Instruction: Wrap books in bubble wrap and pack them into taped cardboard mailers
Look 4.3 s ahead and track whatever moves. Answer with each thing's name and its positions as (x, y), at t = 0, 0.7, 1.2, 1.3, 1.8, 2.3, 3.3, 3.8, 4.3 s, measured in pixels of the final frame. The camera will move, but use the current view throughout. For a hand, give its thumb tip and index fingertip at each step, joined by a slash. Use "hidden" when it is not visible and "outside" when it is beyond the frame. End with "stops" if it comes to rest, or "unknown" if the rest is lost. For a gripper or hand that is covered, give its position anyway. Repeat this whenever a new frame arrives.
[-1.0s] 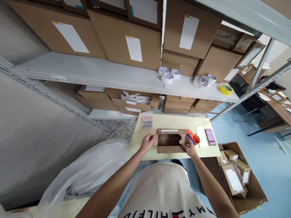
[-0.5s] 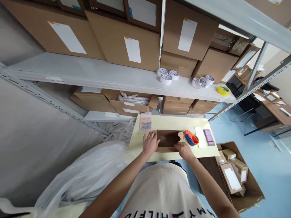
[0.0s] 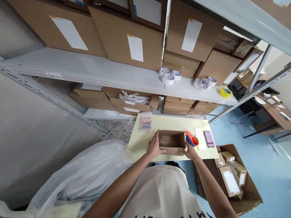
small brown cardboard box: (171, 142) (172, 136) stops
pink book in clear wrap: (145, 122) (145, 122) (145, 122) (145, 122) (146, 123) (147, 125) (177, 134) (176, 136) (172, 137)
left hand: (165, 151)/(158, 132) (166, 149)/(158, 130) (165, 145)/(159, 130) (163, 143)/(159, 131) (144, 131)/(139, 127) (143, 133)/(144, 127) (167, 135)/(173, 132) (170, 139)/(173, 134) (161, 154)/(153, 134)

